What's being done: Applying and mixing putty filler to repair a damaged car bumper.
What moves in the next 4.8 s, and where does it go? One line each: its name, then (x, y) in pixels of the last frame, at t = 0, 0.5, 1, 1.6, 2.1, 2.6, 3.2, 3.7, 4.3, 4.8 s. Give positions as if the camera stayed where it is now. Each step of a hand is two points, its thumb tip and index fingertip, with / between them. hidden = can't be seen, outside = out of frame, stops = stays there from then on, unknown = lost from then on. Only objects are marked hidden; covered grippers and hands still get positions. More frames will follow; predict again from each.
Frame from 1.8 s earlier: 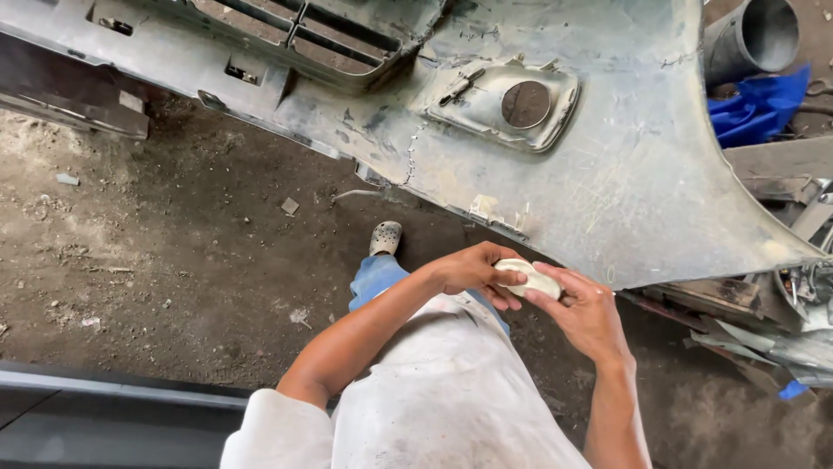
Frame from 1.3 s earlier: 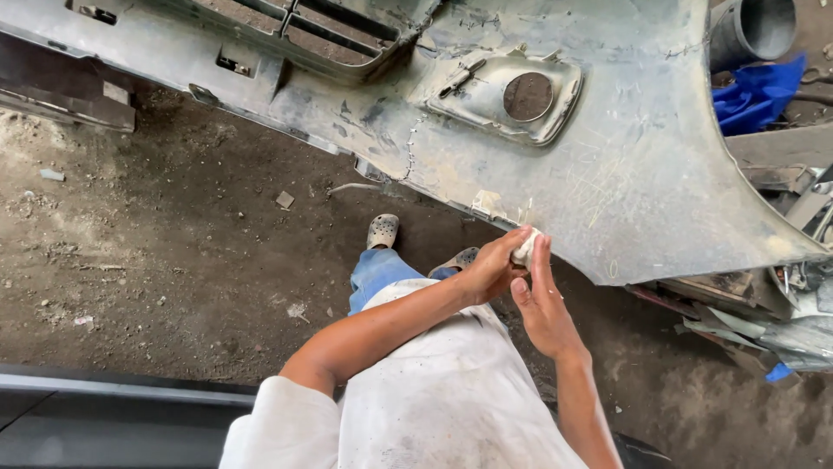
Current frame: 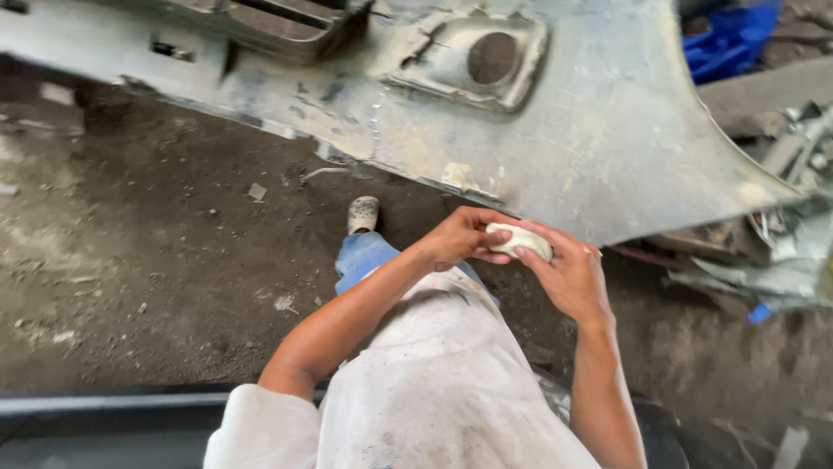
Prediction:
cream-white putty lump: (519, 241) (522, 218) (524, 251) (531, 244) (539, 220) (529, 228) (535, 232) (537, 230) (516, 217) (526, 234)
left hand: (507, 231)/(521, 226) (526, 231)/(520, 202) (527, 247)/(536, 244) (521, 238)/(531, 233) (526, 217)/(528, 205) (535, 227)/(539, 215) (528, 227)/(535, 218) (529, 209)/(538, 212) (525, 213)/(523, 197) (531, 224)/(542, 216)
right hand: (519, 250)/(528, 221) (567, 229)/(542, 201) (527, 267)/(535, 233) (533, 265)/(547, 225) (535, 249)/(564, 212) (547, 246)/(564, 212) (544, 251)/(560, 211) (540, 241)/(559, 211) (614, 229)/(593, 194) (592, 220)/(590, 182)

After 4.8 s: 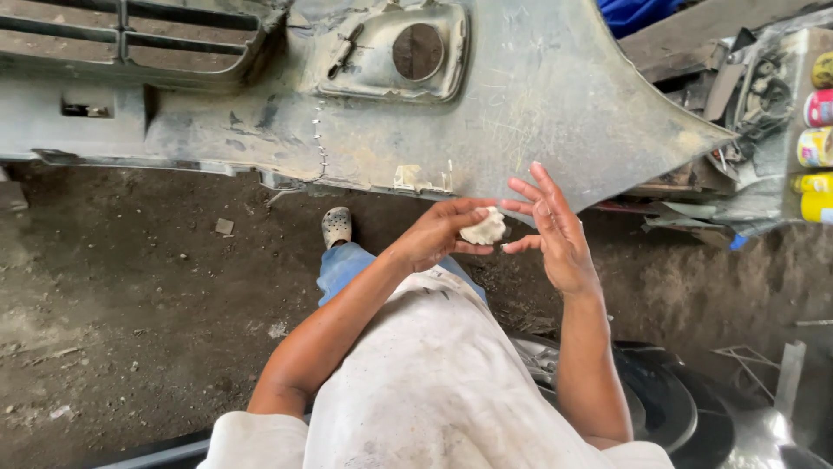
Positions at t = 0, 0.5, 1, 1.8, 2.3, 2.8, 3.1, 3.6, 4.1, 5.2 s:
cream-white putty lump: (484, 228) (485, 224) (502, 241) (576, 262) (603, 256) (636, 269) (623, 258) (659, 267) (670, 273) (782, 316)
left hand: (486, 217)/(498, 206) (492, 230)/(500, 209) (508, 217)/(495, 208) (571, 250)/(574, 242) (624, 259)/(594, 230) (637, 261)/(633, 244) (637, 249)/(627, 240) (664, 264)/(656, 246) (675, 261)/(671, 259) (784, 276)/(758, 279)
right hand: (539, 208)/(534, 168) (528, 238)/(531, 213) (494, 246)/(503, 227) (578, 286)/(595, 242) (610, 269)/(606, 244) (642, 289)/(656, 242) (646, 289)/(675, 241) (665, 281)/(667, 250) (686, 280)/(691, 260) (796, 327)/(787, 310)

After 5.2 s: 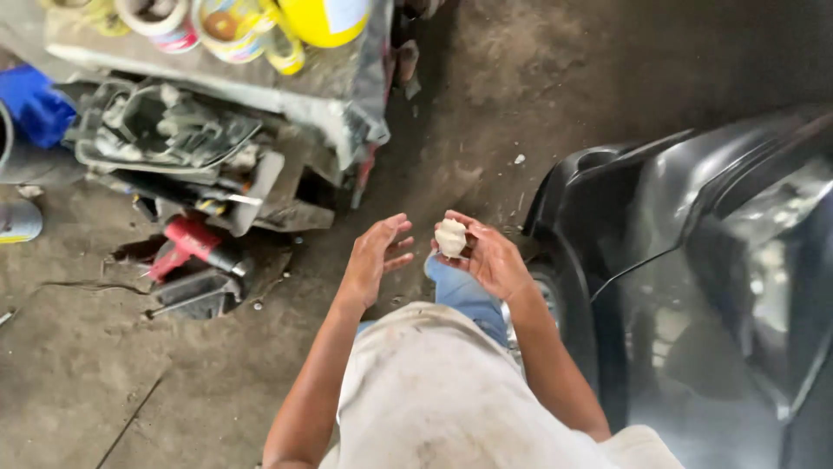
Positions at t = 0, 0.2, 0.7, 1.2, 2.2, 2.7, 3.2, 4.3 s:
cream-white putty lump: (450, 237) (515, 162) outside outside outside outside outside outside
left hand: (390, 218)/(404, 213) (471, 153)/(482, 157) outside outside outside outside outside outside
right hand: (470, 224)/(449, 209) (516, 162)/(508, 143) outside outside outside outside outside outside

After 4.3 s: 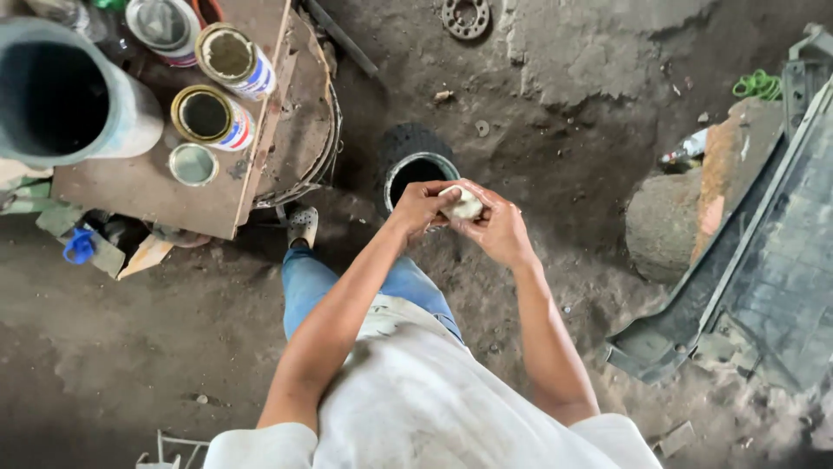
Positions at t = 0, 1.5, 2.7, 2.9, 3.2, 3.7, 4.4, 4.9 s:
cream-white putty lump: (461, 202) (191, 222) (200, 160) (200, 160) (201, 162) (196, 161) stops
left hand: (455, 190)/(463, 186) (165, 211)/(190, 206) (205, 138)/(206, 145) stops
right hand: (456, 223)/(457, 186) (363, 188)/(374, 171) (200, 132)/(208, 132) (205, 133)/(211, 133) (206, 136)/(214, 134) (186, 112)/(202, 117) (203, 101)/(210, 107) (211, 115)/(218, 112)

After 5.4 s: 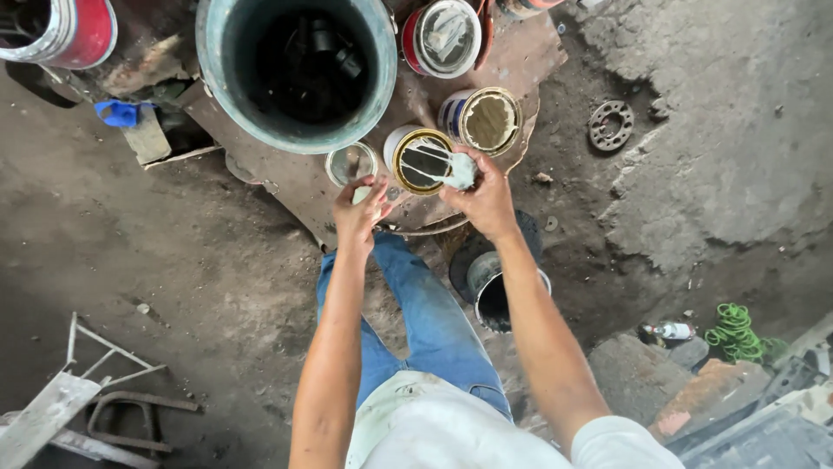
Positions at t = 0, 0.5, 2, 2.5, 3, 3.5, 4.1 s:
cream-white putty lump: (362, 194) (348, 224) (308, 266) (297, 292) (282, 293) (297, 286) (280, 315)
grey putty lump: (461, 171) (463, 160) (449, 186) (472, 179) (489, 176) (489, 224) (548, 303)
left hand: (384, 182)/(374, 182) (339, 198)/(356, 200) (292, 235)/(319, 235) (279, 263)/(311, 259) (261, 265)/(295, 259) (268, 264)/(301, 250) (251, 280)/(300, 281)
right hand: (444, 186)/(456, 150) (443, 158)/(441, 150) (443, 180)/(444, 170) (455, 175)/(459, 173) (460, 174)/(462, 169) (493, 174)/(490, 204) (557, 276)/(514, 260)

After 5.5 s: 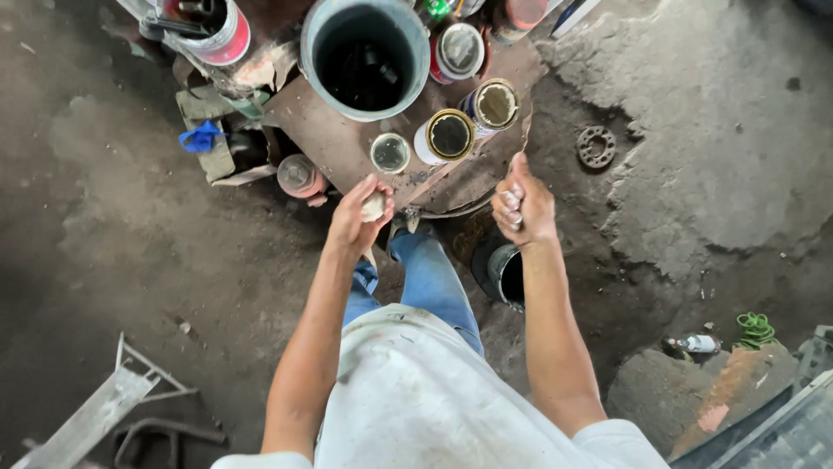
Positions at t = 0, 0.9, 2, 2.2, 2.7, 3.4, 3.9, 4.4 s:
cream-white putty lump: (374, 206) (424, 142) (385, 191) (382, 193) (376, 192) (374, 195) (379, 177) (375, 193)
grey putty lump: (514, 202) (422, 180) (377, 216) (374, 218) (368, 217) (365, 222) (372, 207) (366, 224)
grey putty lump: hidden hidden hidden hidden hidden (454, 146) (478, 116) (466, 119)
left hand: (369, 177)/(380, 185) (395, 130)/(433, 111) (370, 183)/(393, 174) (368, 185)/(390, 176) (360, 183)/(384, 173) (360, 185)/(383, 176) (362, 167)/(384, 156) (359, 182)/(381, 172)
right hand: (528, 155)/(522, 190) (433, 203)/(438, 180) (452, 181)/(449, 178) (452, 183)/(451, 177) (448, 185)/(450, 167) (447, 156)/(451, 142) (473, 127)/(476, 120) (458, 128)/(467, 110)

